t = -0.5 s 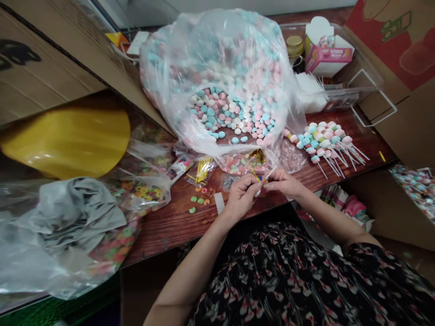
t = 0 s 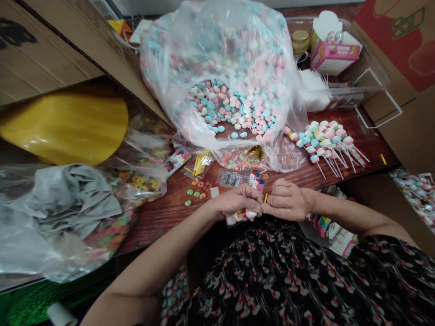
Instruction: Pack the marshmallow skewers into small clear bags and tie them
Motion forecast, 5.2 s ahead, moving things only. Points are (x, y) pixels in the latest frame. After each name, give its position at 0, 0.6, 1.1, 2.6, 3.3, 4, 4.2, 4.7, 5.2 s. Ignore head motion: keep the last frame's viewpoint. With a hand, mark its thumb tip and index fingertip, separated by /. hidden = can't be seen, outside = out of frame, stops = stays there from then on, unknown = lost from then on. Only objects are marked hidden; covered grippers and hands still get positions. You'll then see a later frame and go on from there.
marshmallow skewer in a clear bag: (243, 216) (245, 193) (235, 184) hidden hidden hidden hidden hidden hidden
pink and white marshmallow skewer: hidden hidden hidden hidden hidden (296, 160) (287, 169) (273, 175) (273, 177)
gold twist tie: (266, 198) (255, 194) hidden hidden hidden hidden hidden hidden hidden
left hand: (263, 211)/(262, 213) (247, 202)/(242, 195) unknown
right hand: (270, 214)/(266, 216) (259, 197)/(261, 202) (238, 188)/(245, 193) (315, 164)/(311, 165) (336, 145)/(337, 145) (325, 168)/(322, 169) (314, 176)/(310, 179) (296, 180)/(294, 184) (297, 182)/(296, 187)

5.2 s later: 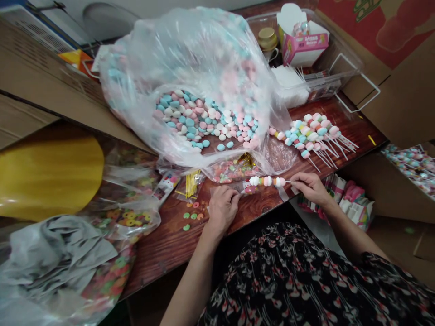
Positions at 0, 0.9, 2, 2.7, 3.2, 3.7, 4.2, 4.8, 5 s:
pink and white marshmallow skewer: (268, 182) (262, 191) (253, 192) (255, 205) (259, 207) (252, 207) (252, 212) (239, 199) (243, 201)
small clear printed bag: (237, 188) (240, 189) (242, 192) (248, 208) (256, 209) (251, 209) (251, 213) (240, 200) (243, 202)
left hand: (240, 193)/(239, 198) (241, 196)/(239, 199) (244, 198)/(247, 189) (262, 215)/(258, 209) (261, 209)/(264, 203) (256, 216)/(254, 210) (255, 203)/(256, 200) (234, 194)/(234, 196) (238, 195)/(239, 195)
right hand: (293, 183)/(292, 188) (289, 189)/(282, 190) (281, 191)/(275, 193) (279, 200)/(276, 199) (272, 205)/(270, 208) (269, 197)/(266, 202) (264, 189)/(259, 192) (247, 195)/(247, 181) (245, 196)/(245, 201)

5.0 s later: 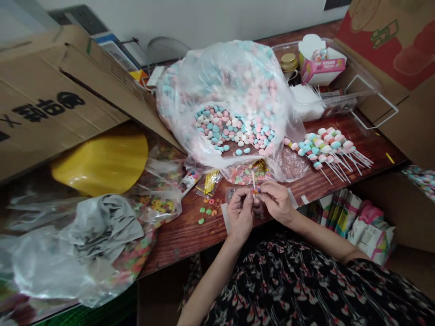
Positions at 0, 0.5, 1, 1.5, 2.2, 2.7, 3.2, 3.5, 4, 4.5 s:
pink and white marshmallow skewer: (256, 201) (258, 213) (259, 209) (252, 217) (248, 221) (246, 223) (251, 229) (247, 225) (241, 218) (245, 216)
small clear printed bag: (256, 202) (258, 214) (259, 210) (252, 219) (248, 223) (245, 226) (251, 230) (247, 226) (241, 220) (245, 218)
left hand: (252, 194)/(252, 195) (253, 202)/(252, 202) (256, 202)/(260, 207) (254, 199)/(255, 205) (261, 210)/(260, 217) (257, 204)/(255, 212) (265, 212)/(265, 214) (255, 207)/(254, 212) (243, 202)/(243, 203) (251, 197)/(250, 199)
right hand: (258, 196)/(258, 201) (256, 198)/(256, 202) (258, 195)/(257, 200) (260, 195)/(254, 185) (265, 200)/(267, 206) (266, 201)/(256, 203) (269, 206)/(267, 211) (268, 186)/(266, 189) (261, 177)/(263, 179) (259, 193)/(249, 197)

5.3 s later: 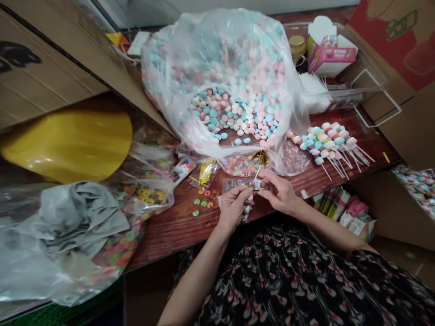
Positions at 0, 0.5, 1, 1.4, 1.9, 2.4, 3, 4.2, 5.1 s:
pink and white marshmallow skewer: (247, 206) (254, 218) (249, 231) (255, 209) (252, 175) (250, 182) (245, 194) hidden hidden
small clear printed bag: (247, 208) (253, 219) (248, 231) (255, 209) (251, 173) (250, 182) (245, 194) hidden hidden
gold twist tie: hidden (259, 197) (268, 219) (264, 217) (260, 205) hidden hidden hidden hidden
left hand: (252, 189)/(250, 197) (263, 202)/(261, 208) (274, 230)/(268, 232) (263, 222)/(256, 215) (252, 177)/(252, 173) (229, 181)/(234, 161) (249, 200)/(250, 188) (248, 190)/(251, 188) (246, 184)/(248, 184)
right hand: (260, 193)/(255, 179) (265, 202)/(267, 206) (277, 230)/(273, 227) (268, 215)/(270, 215) (263, 197)/(268, 204) (252, 200)/(255, 200) (251, 192)/(254, 197) (283, 196)/(280, 200) (344, 149)/(338, 149)

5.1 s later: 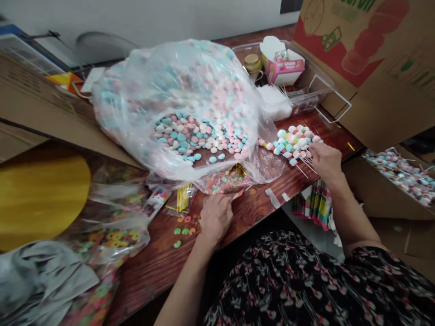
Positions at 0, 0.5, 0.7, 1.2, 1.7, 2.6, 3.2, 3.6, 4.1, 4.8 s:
multicolored marshmallow skewer: hidden hidden hidden hidden (280, 166) (250, 192) (248, 194) (248, 196) (244, 203) (239, 214)
small clear printed bag: (223, 198) (223, 198) (223, 198) (223, 198) (222, 203) (224, 201) (224, 202) (225, 203) (228, 207) (234, 219)
left hand: (227, 202)/(230, 202) (230, 204)/(232, 205) (229, 201)/(230, 206) (228, 205)/(230, 206) (227, 205)/(229, 206) (230, 206)/(230, 208) (230, 208)/(229, 209) (230, 209)/(232, 210) (241, 218)/(237, 199) (251, 222)/(243, 218)
right hand: (310, 150)/(307, 150) (282, 155)/(289, 162) (272, 160)/(284, 164) (260, 165)/(279, 167) (296, 161)/(297, 165) (274, 185)/(270, 188) (271, 180)/(269, 184) (270, 186)/(269, 190) (271, 193)/(263, 194) (259, 201)/(257, 205)

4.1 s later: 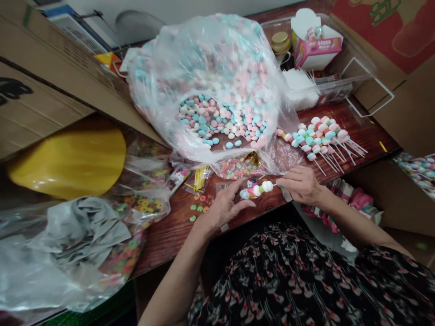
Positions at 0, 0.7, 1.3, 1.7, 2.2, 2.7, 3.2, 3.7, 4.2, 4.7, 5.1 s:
multicolored marshmallow skewer: (257, 190) (250, 199) (244, 209) (240, 216) (242, 196) (249, 201) (260, 214) (244, 232) (235, 230) (242, 211) (238, 217)
small clear printed bag: (241, 191) (246, 203) (242, 211) (240, 217) (242, 198) (249, 202) (261, 215) (243, 234) (234, 232) (240, 213) (236, 218)
left hand: (252, 204)/(250, 185) (261, 210)/(254, 204) (257, 209)/(258, 208) (251, 201)/(253, 203) (243, 183)/(243, 187) (244, 190)/(249, 186) (253, 196)/(254, 197) (258, 210)/(258, 217) (251, 210)/(249, 219) (247, 209)/(247, 217) (244, 201)/(245, 205)
right hand: (285, 184)/(277, 185) (271, 190)/(269, 194) (258, 209)/(257, 209) (259, 197)/(257, 202) (255, 184)/(249, 183) (250, 187)/(246, 191) (251, 182)/(248, 184) (262, 204)/(258, 206) (256, 207)/(250, 207) (256, 180)/(254, 183) (254, 152)/(252, 154)

